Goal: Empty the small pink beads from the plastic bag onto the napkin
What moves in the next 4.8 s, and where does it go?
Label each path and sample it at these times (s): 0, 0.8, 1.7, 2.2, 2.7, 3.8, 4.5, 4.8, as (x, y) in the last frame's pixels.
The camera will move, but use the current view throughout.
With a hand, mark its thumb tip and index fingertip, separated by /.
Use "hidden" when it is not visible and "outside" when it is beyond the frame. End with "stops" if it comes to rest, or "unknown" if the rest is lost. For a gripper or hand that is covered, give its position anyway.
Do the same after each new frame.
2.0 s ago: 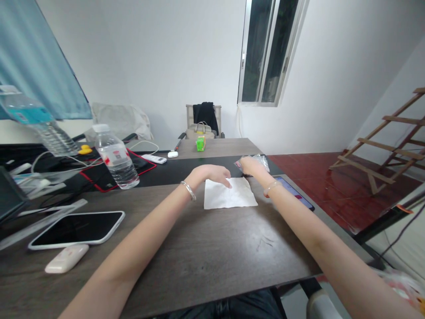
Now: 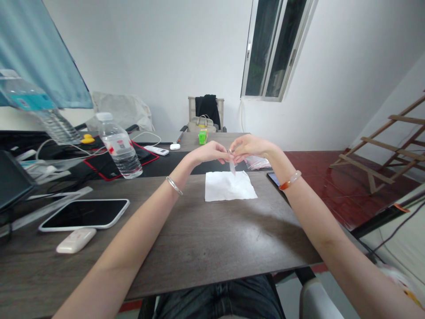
bunch of small pink beads: (234, 172) (229, 173) (227, 172) (227, 172) (226, 173) (224, 178) (238, 172) (232, 170)
left hand: (234, 159)/(230, 163) (238, 162)/(232, 167) (230, 163)/(230, 170) (228, 158)/(228, 166) (230, 168)/(230, 171) (224, 155)/(220, 164) (226, 161)/(230, 154) (222, 162)/(233, 158)
right hand: (230, 158)/(230, 153) (232, 161)/(230, 153) (231, 160)/(229, 155) (228, 160)/(229, 164) (232, 165)/(231, 168) (231, 162)/(239, 169) (232, 159)/(237, 167) (233, 159)/(237, 165)

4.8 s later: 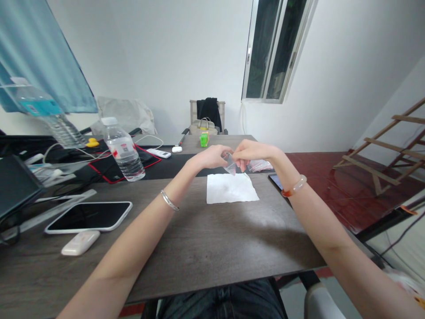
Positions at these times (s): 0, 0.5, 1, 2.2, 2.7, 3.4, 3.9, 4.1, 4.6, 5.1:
small clear zip bag: (230, 164) (225, 160) (227, 175) (229, 180) (231, 179) (233, 174) (234, 175) (237, 174) (240, 167) (236, 167)
bunch of small pink beads: (233, 172) (222, 165) (227, 183) (226, 186) (226, 186) (227, 186) (227, 187) (225, 188) (221, 191) (221, 191)
left hand: (224, 164)/(234, 160) (223, 161)/(228, 153) (228, 180)/(226, 165) (225, 187)/(229, 175) (224, 186)/(227, 176) (225, 181)/(226, 174) (236, 191)/(229, 175) (238, 194)/(233, 175) (222, 208)/(209, 210) (218, 196)/(214, 199)
right hand: (234, 161)/(239, 168) (230, 178)/(223, 155) (235, 185)/(228, 166) (239, 179)/(229, 168) (240, 175)/(232, 170) (241, 169)/(238, 167) (234, 170)/(237, 164) (232, 173)/(232, 175) (237, 166)/(234, 169) (235, 168)/(231, 169)

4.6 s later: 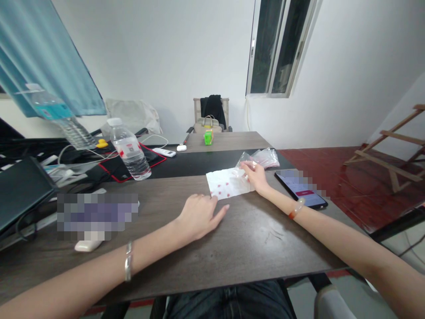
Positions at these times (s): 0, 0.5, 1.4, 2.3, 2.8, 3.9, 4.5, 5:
small clear zip bag: (245, 164) (241, 165) (241, 166) (243, 166) (246, 163) (225, 163) (170, 169) (161, 169)
single pink bead: (226, 211) (226, 211) (226, 211) (206, 191) (229, 183) hidden hidden hidden
left hand: (226, 206)/(214, 208) (223, 194)/(219, 197) (193, 188)/(200, 191) (205, 193)/(210, 197) (227, 185)/(231, 186) (159, 205)/(154, 192) (186, 181)/(182, 169) (172, 179)/(168, 175)
right hand: (242, 164)/(239, 166) (240, 166)/(235, 166) (237, 174)/(234, 174) (239, 174)/(236, 174) (242, 171)/(237, 171) (226, 162)/(228, 160) (171, 167)/(175, 162) (211, 156)/(209, 155)

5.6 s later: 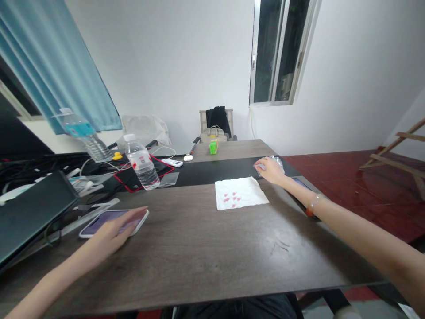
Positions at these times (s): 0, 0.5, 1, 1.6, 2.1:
small clear zip bag: hidden (259, 168) (260, 170) (227, 173) (230, 174)
left hand: (139, 221)/(148, 211) (132, 210)/(136, 198) (199, 213)/(206, 202) (235, 163)/(229, 174) (234, 166)/(231, 177)
right hand: (258, 167)/(255, 166) (261, 168)/(260, 166) (262, 163)/(260, 165) (234, 165)/(232, 166) (229, 174)/(230, 174)

